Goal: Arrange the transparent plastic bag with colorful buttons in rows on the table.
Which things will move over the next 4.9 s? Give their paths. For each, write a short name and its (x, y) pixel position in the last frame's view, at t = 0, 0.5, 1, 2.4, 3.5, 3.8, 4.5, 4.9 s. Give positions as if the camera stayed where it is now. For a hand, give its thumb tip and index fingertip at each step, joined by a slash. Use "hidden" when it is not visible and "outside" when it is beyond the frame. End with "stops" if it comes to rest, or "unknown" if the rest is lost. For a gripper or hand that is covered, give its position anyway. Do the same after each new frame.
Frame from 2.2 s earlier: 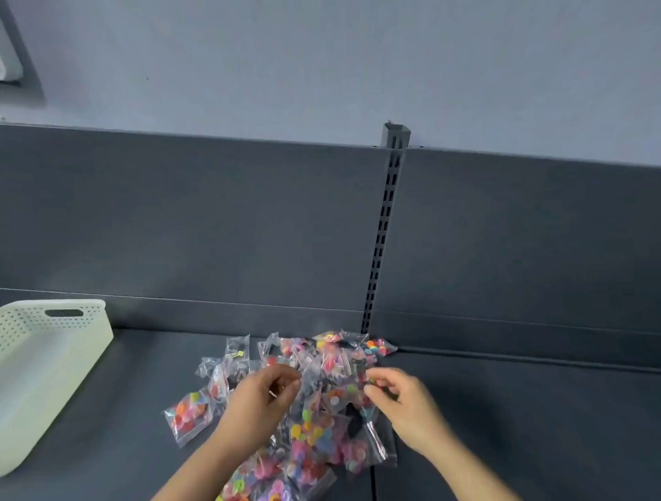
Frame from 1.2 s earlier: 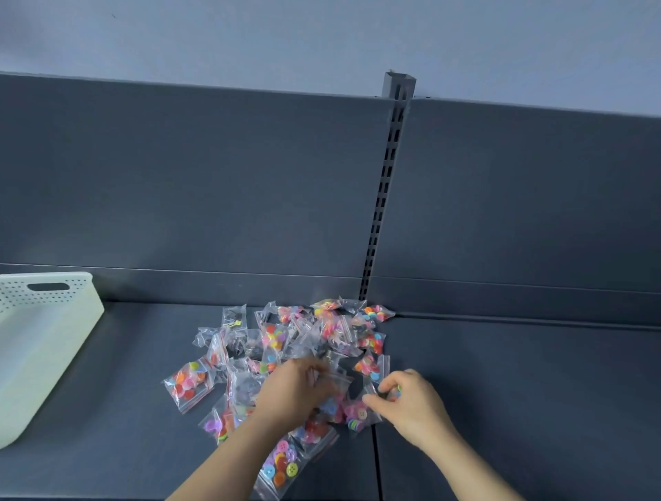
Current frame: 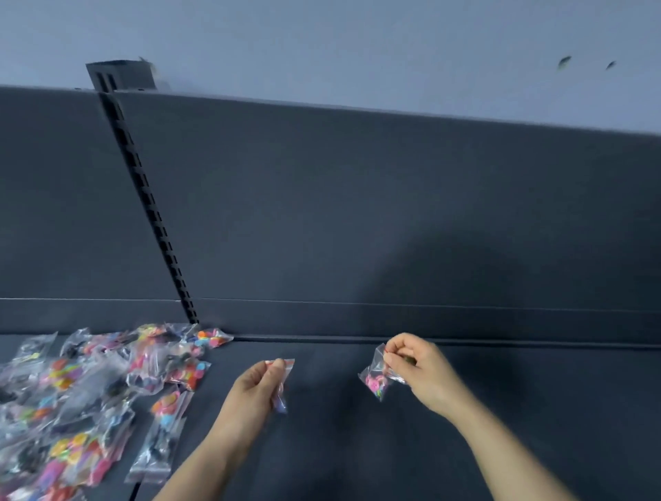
clear bag of mostly pink buttons: (378, 376) (341, 365) (324, 361) (321, 355) (321, 355) (323, 357) (328, 354) (328, 354)
clear bag of orange and mixed buttons: hidden hidden (343, 338) (350, 359) (363, 374) (356, 367) (348, 358) (352, 354)
clear bag of mostly blue buttons: (281, 384) (298, 371) hidden (303, 368) (306, 368) (313, 364) (301, 351) (345, 361)
left hand: (284, 360)/(289, 385) (329, 368)/(319, 365) (316, 365)/(308, 382) (338, 368)/(331, 366) (321, 361)/(316, 355) (321, 354)/(327, 347) (318, 340)/(313, 336) (337, 341)/(357, 332)
right hand: (387, 357)/(387, 361) (343, 346)/(343, 348) (326, 345)/(322, 347) (355, 360)/(349, 344) (372, 367)/(380, 362) (357, 372)/(351, 361) (353, 353)/(349, 345) (351, 359)/(345, 365)

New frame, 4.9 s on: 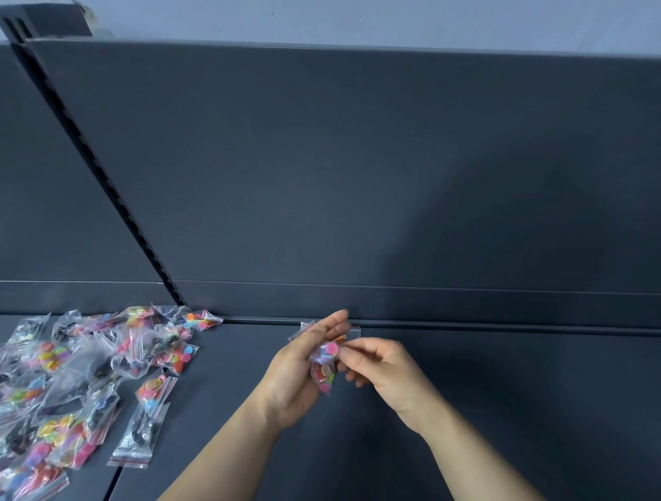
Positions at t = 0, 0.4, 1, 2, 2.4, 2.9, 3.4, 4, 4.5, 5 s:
clear bag of mostly blue buttons: (325, 353) (357, 369) (377, 343) stops
clear bag of pink and green buttons: (323, 378) (336, 391) (321, 351) (371, 347) (401, 346) (411, 346) (407, 345) (408, 345) (412, 344) (417, 343)
left hand: (324, 328)/(348, 318) (371, 344)/(369, 343) (338, 350)/(338, 341) (377, 337)/(376, 328) (402, 357)/(394, 351) (385, 353)/(379, 344) (382, 353)/(380, 348) (389, 361)/(386, 347) (269, 374)/(273, 370) outside
right hand: (336, 349)/(330, 355) (364, 364)/(371, 364) (383, 347)/(381, 349) (384, 353)/(386, 357) (415, 347)/(415, 353) (424, 341)/(425, 345) (417, 352)/(408, 342) (418, 352)/(408, 341) (386, 329)/(378, 321) (144, 371)/(136, 367)

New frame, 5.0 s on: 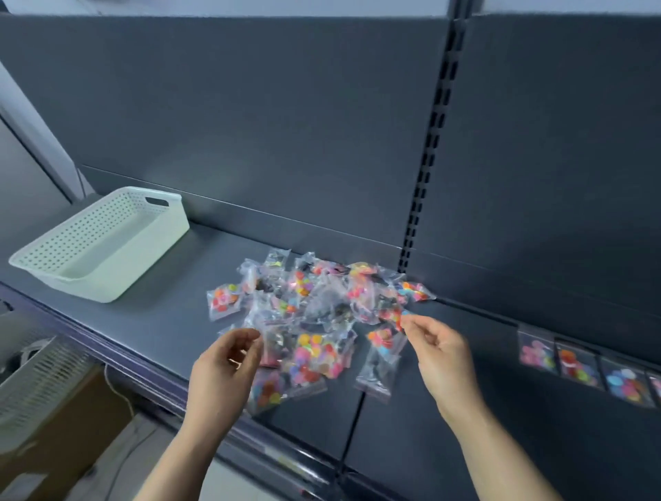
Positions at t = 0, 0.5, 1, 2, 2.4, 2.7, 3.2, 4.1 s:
clear bag of purple and blue buttons: hidden hidden hidden (320, 358) (404, 354) (571, 395) outside outside
clear bag of orange and pink buttons: hidden (296, 369) (297, 354) (343, 358) (483, 415) (634, 477) outside hidden
clear bag of green, yellow and pink buttons: hidden (256, 347) (223, 340) hidden hidden hidden hidden hidden
clear bag of purple, orange and white buttons: (266, 391) (266, 391) (266, 391) (233, 328) (304, 335) (511, 407) outside outside
left hand: (260, 343)/(262, 340) (245, 334)/(249, 329) (235, 333)/(233, 335) (251, 333)/(233, 325) (329, 338)/(327, 335) (585, 413)/(551, 401) outside outside
right hand: (406, 321)/(398, 315) (305, 343)/(298, 336) (298, 344)/(300, 349) (315, 352)/(328, 362) (406, 356)/(400, 349) (574, 412)/(576, 406) outside outside

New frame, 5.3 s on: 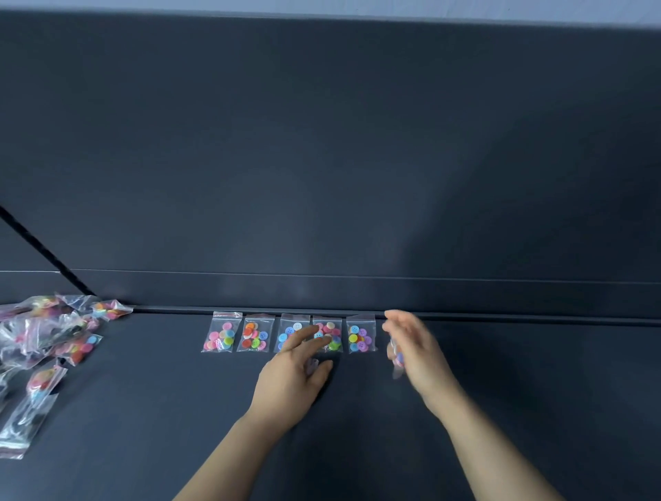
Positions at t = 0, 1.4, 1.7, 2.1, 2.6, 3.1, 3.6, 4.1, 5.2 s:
clear bag of orange and pink buttons: (397, 357) (401, 339) (399, 342) (392, 335) stops
clear bag of green, yellow and pink buttons: hidden hidden hidden hidden (364, 340) (412, 347) (443, 350) (438, 343) (438, 336)
clear bag of purple, orange and white buttons: (312, 365) (348, 361) (355, 365) (355, 366) (368, 368) (382, 369) (386, 355) hidden (382, 365)
left hand: (329, 361)/(333, 339) (363, 357)/(366, 333) (370, 358)/(377, 332) (372, 357)/(377, 333) (368, 330)/(366, 314) (397, 346)/(397, 343) (405, 344)/(403, 337) (395, 356)/(405, 328) (385, 333)/(385, 321)
right hand: (387, 323)/(381, 318) (401, 335)/(406, 333) (398, 353)/(397, 335) (391, 342)/(389, 327) (394, 348)/(391, 347) (421, 357)/(419, 360) (448, 351)/(451, 350) (443, 350)/(441, 344) (430, 344)/(421, 335)

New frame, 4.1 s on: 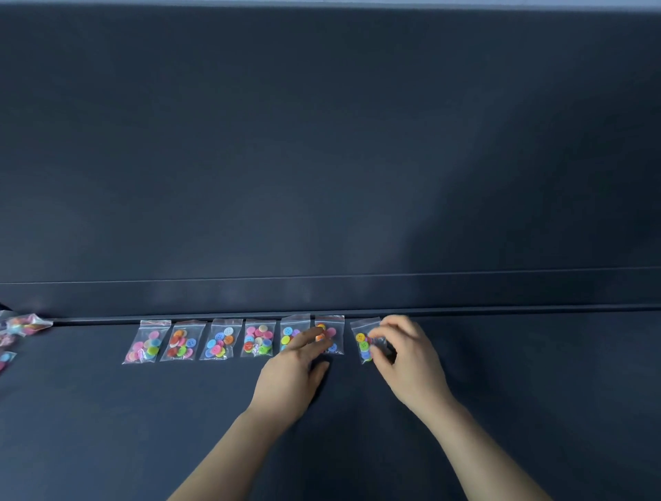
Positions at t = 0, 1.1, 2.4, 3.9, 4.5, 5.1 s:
clear bag of green, yellow and pink buttons: (367, 341) (362, 334) (350, 340) stops
clear bag of purple, orange and white buttons: hidden (302, 368) (134, 404) (119, 393) stops
left hand: (324, 357)/(335, 328) (305, 334)/(309, 321) (111, 424)/(97, 420) outside outside outside
right hand: (374, 348)/(372, 342) (354, 342)/(348, 333) (150, 389)/(162, 385) (109, 375)/(112, 361) outside outside

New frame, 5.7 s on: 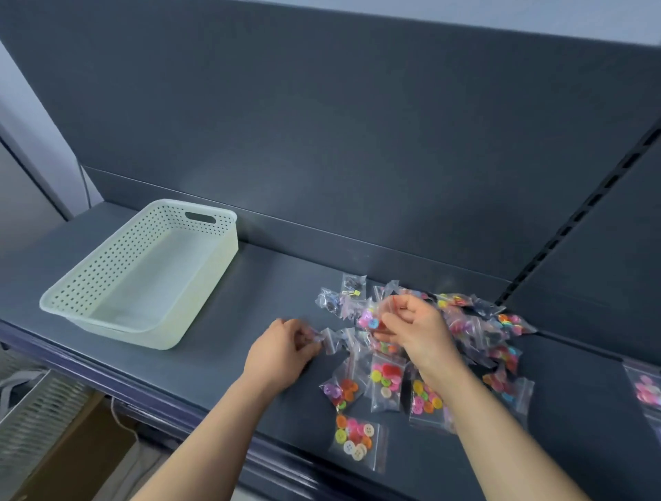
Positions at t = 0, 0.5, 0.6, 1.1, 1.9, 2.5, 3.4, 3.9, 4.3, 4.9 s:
clear bag of red and green buttons: (386, 380) (386, 380) (385, 386) (420, 367) outside outside outside outside outside hidden
clear bag of pink, purple and blue buttons: (372, 318) (413, 360) (410, 365) (450, 360) outside outside outside outside outside outside
clear bag of red, orange and pink buttons: (320, 340) (327, 353) (324, 357) (323, 355) outside outside outside outside outside outside
left hand: (323, 339)/(311, 337) (326, 349)/(320, 362) (326, 353)/(318, 367) (325, 345)/(321, 362) outside outside outside outside outside outside
right hand: (383, 315)/(377, 310) (391, 364)/(396, 357) (384, 373)/(396, 351) (423, 359)/(425, 367) outside outside outside outside outside outside

